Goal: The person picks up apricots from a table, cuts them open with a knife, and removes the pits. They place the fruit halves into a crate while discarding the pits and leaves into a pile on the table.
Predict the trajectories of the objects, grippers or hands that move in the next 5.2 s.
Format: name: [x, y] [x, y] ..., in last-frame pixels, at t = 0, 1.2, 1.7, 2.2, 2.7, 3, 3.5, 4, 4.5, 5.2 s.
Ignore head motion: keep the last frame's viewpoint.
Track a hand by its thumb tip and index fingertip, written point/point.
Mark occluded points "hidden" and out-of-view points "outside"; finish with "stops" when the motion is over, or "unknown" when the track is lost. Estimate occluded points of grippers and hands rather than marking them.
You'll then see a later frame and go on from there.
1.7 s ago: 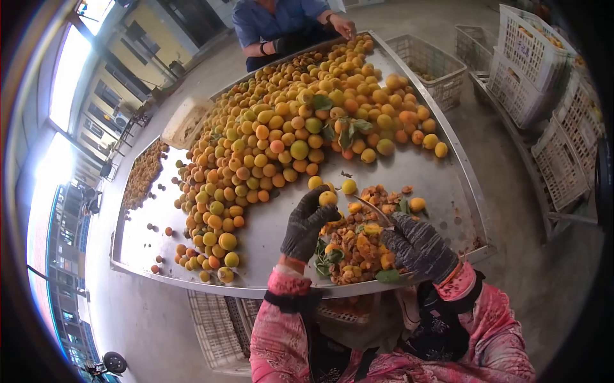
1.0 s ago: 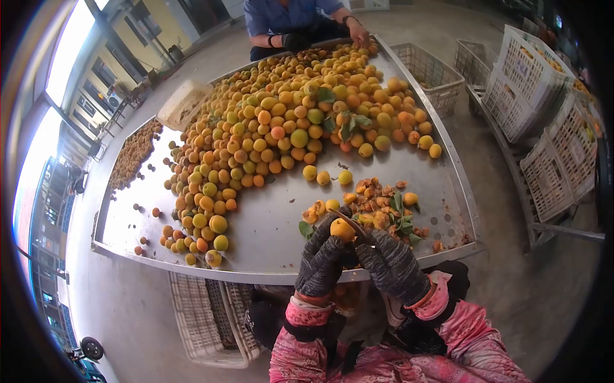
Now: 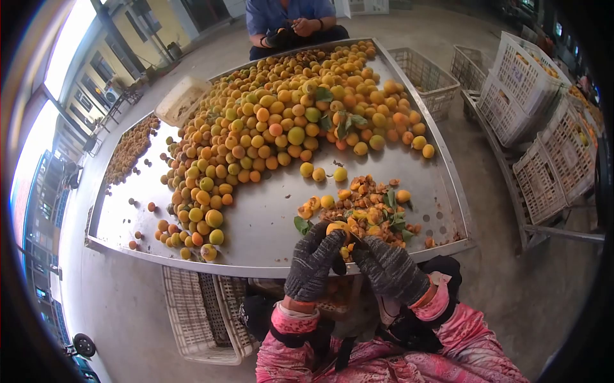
curved knife with pitting scoop: [353, 236] [344, 248] [350, 250] [344, 274] [310, 285] [342, 257] [404, 264] [385, 243] [409, 263] [338, 301]
orange apricot: [338, 232] [337, 248] [341, 264] [323, 280] [271, 297] [280, 299] [328, 298] [331, 293] [333, 288] [324, 294]
left hand: [340, 239]/[342, 231] [349, 260]/[348, 247] [333, 267]/[340, 261] [310, 273]/[325, 269] [256, 293]/[268, 280] [264, 295]/[281, 288] [308, 288]/[326, 285] [347, 296]/[348, 288] [316, 277]/[331, 275] [311, 287]/[325, 285]
right hand: [362, 263]/[357, 243] [353, 278]/[343, 262] [348, 280]/[345, 249] [330, 296]/[333, 268] [308, 301]/[302, 284] [318, 273]/[312, 255] [364, 268]/[363, 243] [360, 262]/[353, 249] [359, 278]/[352, 269] [330, 305]/[330, 293]

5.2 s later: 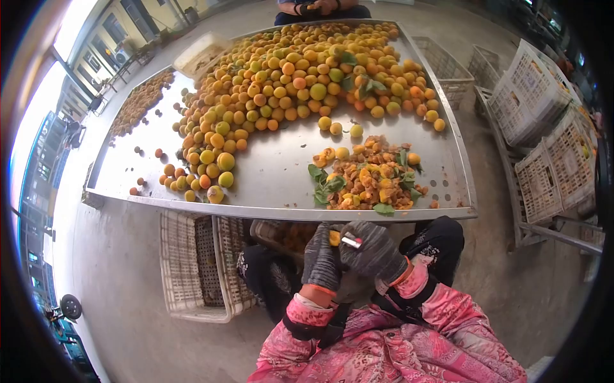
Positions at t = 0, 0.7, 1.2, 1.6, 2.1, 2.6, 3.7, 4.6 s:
curved knife with pitting scoop: [351, 240] [386, 173] [397, 178] [400, 165] [397, 156] [388, 176] [384, 184] [382, 177]
greenish-yellow apricot: [356, 130] [356, 130] [356, 130] [362, 123] [369, 138] [372, 168] [374, 187] [375, 180]
left hand: [323, 228]/[335, 229] [303, 214]/[308, 209] [351, 125]/[340, 120] [365, 128]/[361, 120] [366, 140]/[364, 124] [371, 174]/[368, 155] [376, 195]/[372, 176] [374, 187]/[373, 172]
right hand: [342, 245]/[344, 231] [381, 183]/[384, 162] [398, 192]/[402, 178] [403, 191]/[404, 177] [399, 185]/[398, 170] [389, 209]/[388, 189] [393, 214]/[389, 193] [379, 219]/[379, 198]

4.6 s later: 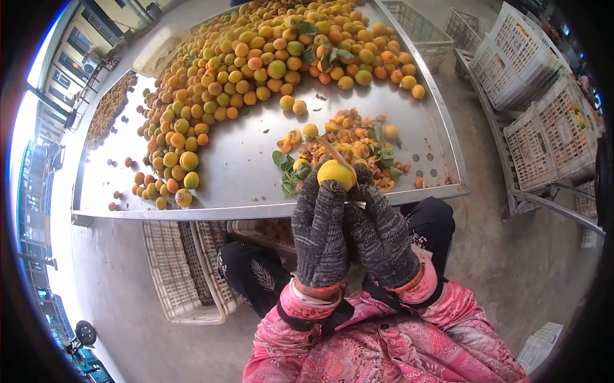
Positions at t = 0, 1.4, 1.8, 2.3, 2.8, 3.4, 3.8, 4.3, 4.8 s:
curved knife with pitting scoop: [347, 168] [349, 182] [345, 176] [346, 182] [336, 186] [348, 196] [341, 207] [345, 206] [338, 200]
greenish-yellow apricot: [336, 176] [338, 187] [338, 186] [337, 189] [330, 188] [331, 190] [311, 192] [329, 198] [328, 199]
left hand: [333, 187]/[334, 165] [343, 200]/[336, 179] [349, 191]/[346, 180] [349, 190]/[345, 184] [327, 222]/[321, 188] [334, 193]/[335, 188] [300, 196]/[320, 188] [318, 205]/[324, 188] [340, 211]/[332, 190]
right hand: [347, 221]/[345, 194] [362, 222]/[353, 200] [361, 220]/[350, 203] [357, 223]/[348, 202] [347, 230]/[338, 206] [356, 237]/[343, 219] [348, 245]/[342, 226] [351, 243]/[343, 222] [353, 238]/[347, 212]

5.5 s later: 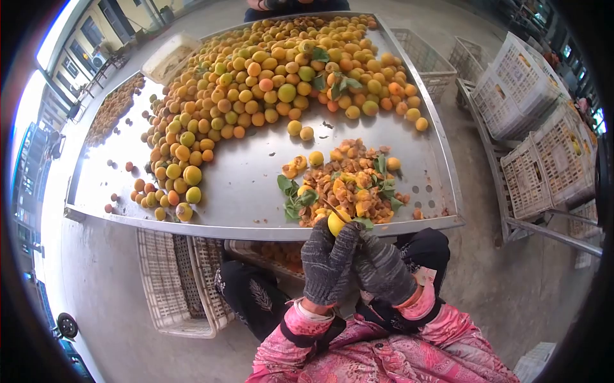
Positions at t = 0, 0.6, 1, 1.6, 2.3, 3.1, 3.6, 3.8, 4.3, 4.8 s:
curved knife with pitting scoop: [343, 219] [390, 220] [357, 228] [349, 237] [292, 240] [453, 176] [447, 196] [453, 206] [437, 218] [446, 175]
greenish-yellow apricot: [339, 222] [327, 235] [344, 250] [338, 246] [249, 247] [347, 238] [353, 239] [354, 236] [355, 230] [367, 233]
left hand: [346, 227]/[346, 222] [321, 236]/[335, 230] [335, 247]/[343, 240] [321, 237]/[335, 234] [226, 244]/[250, 234] [329, 224]/[351, 224] [330, 219]/[358, 222] [327, 217]/[356, 221] [356, 246]/[344, 218] [372, 236]/[367, 221]
right hand: [351, 256]/[349, 229] [368, 256]/[373, 232] [349, 271]/[351, 223] [333, 270]/[336, 238] [288, 258]/[282, 234] [420, 179]/[409, 153] [395, 197]/[400, 172] [393, 206]/[401, 185] [382, 208]/[396, 198] [418, 181]/[415, 162]

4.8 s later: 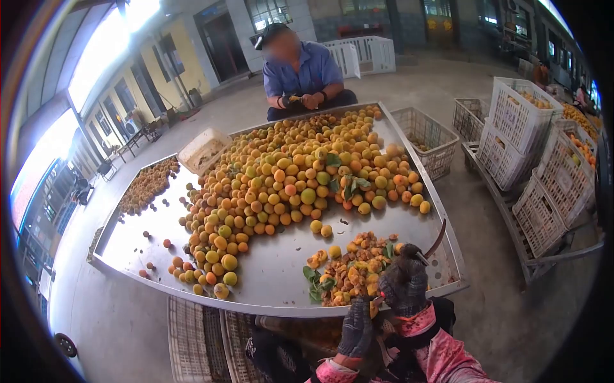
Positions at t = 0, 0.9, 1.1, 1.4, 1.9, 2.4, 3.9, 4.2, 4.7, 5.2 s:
curved knife with pitting scoop: [429, 254] [389, 272] [371, 323] [422, 266] [385, 277] [393, 274] [377, 265] [378, 268] [378, 267] [368, 281]
greenish-yellow apricot: [372, 306] [372, 319] [369, 314] [364, 304] [357, 306] [350, 307] hidden hidden hidden hidden
yellow-orange apricot: [316, 226] [316, 226] [316, 226] [316, 226] [316, 226] [316, 226] [316, 226] [316, 226] [325, 222] [343, 272]
left hand: [376, 308]/[372, 297] [373, 312]/[379, 306] [364, 308]/[373, 309] [350, 297]/[367, 295] [367, 311]/[373, 310] [335, 296]/[350, 298] [313, 281]/[313, 278] [311, 226]/[306, 226] [330, 223]/[324, 215] [343, 281]/[338, 259]
right hand: [406, 263]/[402, 249] [367, 296]/[361, 288] [355, 320]/[348, 312] [394, 274]/[396, 264] [358, 297]/[356, 289] [371, 281]/[366, 269] [372, 282]/[378, 265] [377, 286]/[383, 266] [378, 287]/[382, 272] [367, 305]/[366, 292]

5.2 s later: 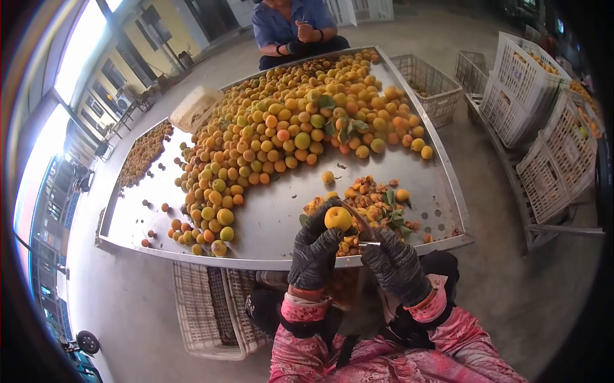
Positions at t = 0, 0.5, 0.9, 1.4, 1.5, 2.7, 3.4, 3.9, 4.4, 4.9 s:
curved knife with pitting scoop: [366, 230] [357, 248] [360, 252] [360, 250] [359, 251] [363, 254] [388, 242] [351, 250] [339, 259] [363, 230]
yellow-orange apricot: [338, 219] [341, 244] [347, 254] [344, 244] [342, 246] [341, 248] [325, 246] [303, 258] [285, 268] [293, 275]
left hand: [337, 230]/[332, 204] [335, 254]/[336, 229] [346, 261]/[346, 231] [333, 247]/[339, 232] [340, 252]/[340, 231] [337, 256]/[341, 238] [325, 247]/[336, 244] [349, 271]/[352, 258] [269, 263]/[290, 255] [274, 268]/[300, 262]
right hand: [365, 258]/[364, 242] [365, 279]/[356, 266] [371, 281]/[362, 263] [369, 276]/[362, 259] [368, 279]/[359, 263] [371, 279]/[360, 267] [369, 280]/[366, 261] [342, 289]/[348, 251] [322, 289]/[325, 265] [339, 245]/[338, 223]

